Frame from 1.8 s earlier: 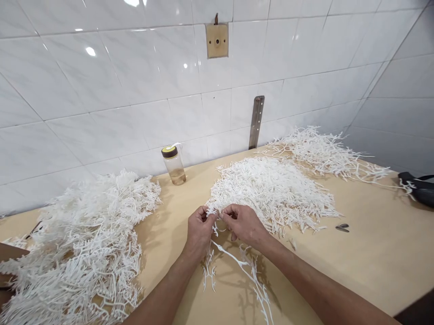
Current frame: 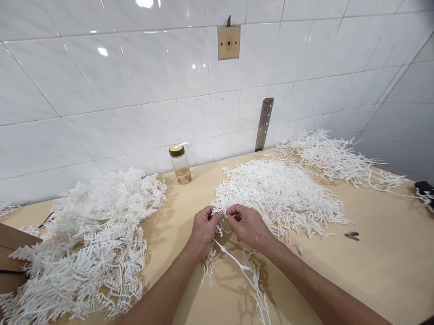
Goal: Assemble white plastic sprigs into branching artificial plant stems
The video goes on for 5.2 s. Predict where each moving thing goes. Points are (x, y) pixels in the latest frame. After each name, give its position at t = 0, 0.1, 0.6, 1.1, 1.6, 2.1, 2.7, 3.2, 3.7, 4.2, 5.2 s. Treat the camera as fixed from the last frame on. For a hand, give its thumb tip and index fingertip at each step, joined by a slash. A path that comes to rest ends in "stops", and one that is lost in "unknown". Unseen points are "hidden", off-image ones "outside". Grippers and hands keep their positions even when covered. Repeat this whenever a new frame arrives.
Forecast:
white branching plastic stem: (223, 249) (223, 249) (223, 249) (223, 250) (224, 250) (228, 255) (228, 250) (228, 253) (227, 252) (229, 254) (227, 257)
left hand: (225, 212)/(222, 216) (225, 212)/(222, 216) (224, 211)/(222, 217) (225, 211)/(221, 218) (223, 212)/(221, 219) (222, 212)/(222, 218) (224, 209)/(223, 213) (228, 211)/(224, 218) (226, 211)/(224, 215) (228, 213)/(225, 218) (236, 220)/(232, 225)
right hand: (227, 216)/(226, 218) (227, 216)/(226, 219) (226, 214)/(226, 218) (228, 214)/(226, 216) (227, 215)/(226, 220) (226, 216)/(227, 220) (240, 201)/(242, 205) (227, 213)/(227, 217) (230, 216)/(225, 216) (231, 215)/(229, 218) (233, 216)/(228, 210)

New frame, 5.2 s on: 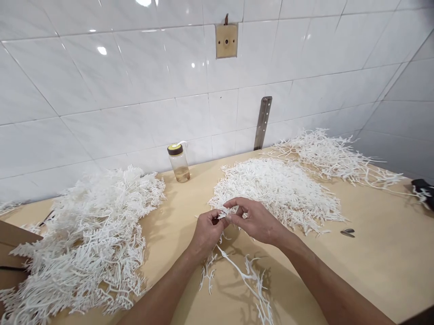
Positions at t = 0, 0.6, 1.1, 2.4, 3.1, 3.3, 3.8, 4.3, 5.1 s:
white branching plastic stem: (224, 254) (225, 257) (226, 253) (227, 255) (231, 257) (233, 258) (226, 252) (226, 253) (228, 259)
left hand: (233, 217)/(229, 223) (227, 218)/(227, 225) (224, 217)/(225, 225) (219, 220)/(230, 204) (226, 210)/(223, 221) (225, 209)/(222, 220) (225, 209)/(222, 213) (227, 210)/(221, 215) (230, 215)/(223, 221)
right hand: (230, 214)/(226, 208) (232, 206)/(236, 215) (232, 201)/(234, 207) (226, 209)/(232, 219) (228, 211)/(230, 217) (229, 211)/(231, 217) (229, 213)/(231, 218) (228, 215)/(230, 218) (230, 216)/(232, 219)

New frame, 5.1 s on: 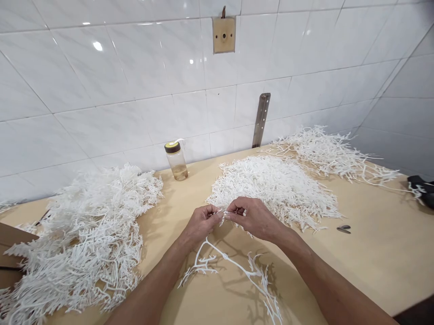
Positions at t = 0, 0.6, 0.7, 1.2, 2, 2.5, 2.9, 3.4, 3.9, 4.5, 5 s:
right hand: (227, 214)/(229, 217) (228, 211)/(226, 216) (227, 210)/(226, 216) (228, 210)/(228, 217) (224, 211)/(225, 217) (223, 212)/(226, 219) (224, 213)/(225, 219) (227, 211)/(225, 215) (238, 196)/(240, 199) (225, 208)/(224, 209) (225, 212)/(223, 216)

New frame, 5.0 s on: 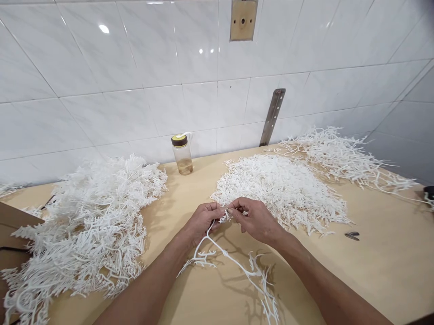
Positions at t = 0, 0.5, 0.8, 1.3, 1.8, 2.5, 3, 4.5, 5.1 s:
white branching plastic stem: (225, 254) (229, 253) (231, 257) (230, 250) (235, 253) (237, 254) (238, 257) (236, 250) (235, 250)
right hand: (231, 210)/(228, 213) (232, 208)/(231, 211) (249, 196)/(250, 200) (228, 208)/(226, 209) (231, 208)/(228, 212) (231, 209)/(231, 213) (240, 199)/(241, 203) (226, 209)/(225, 208) (227, 212)/(226, 215)

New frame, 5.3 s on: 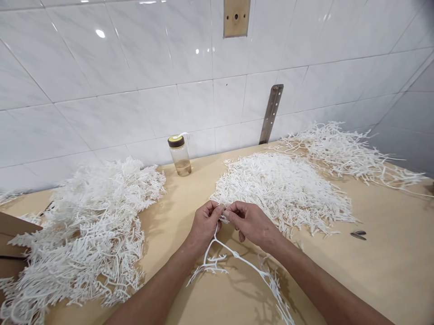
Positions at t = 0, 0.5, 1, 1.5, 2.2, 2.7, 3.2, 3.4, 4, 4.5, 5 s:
white branching plastic stem: (236, 255) (232, 253) (238, 252) (233, 251) (234, 249) (234, 250) (231, 251) (230, 252) (225, 244) (225, 245) (227, 248)
right hand: (226, 213)/(227, 221) (230, 216)/(230, 221) (230, 213)/(230, 217) (239, 199)/(237, 200) (227, 212)/(225, 214) (227, 213)/(225, 214) (226, 213)/(225, 217) (227, 212)/(226, 215) (219, 222)/(220, 227) (232, 204)/(231, 196) (226, 213)/(224, 214)

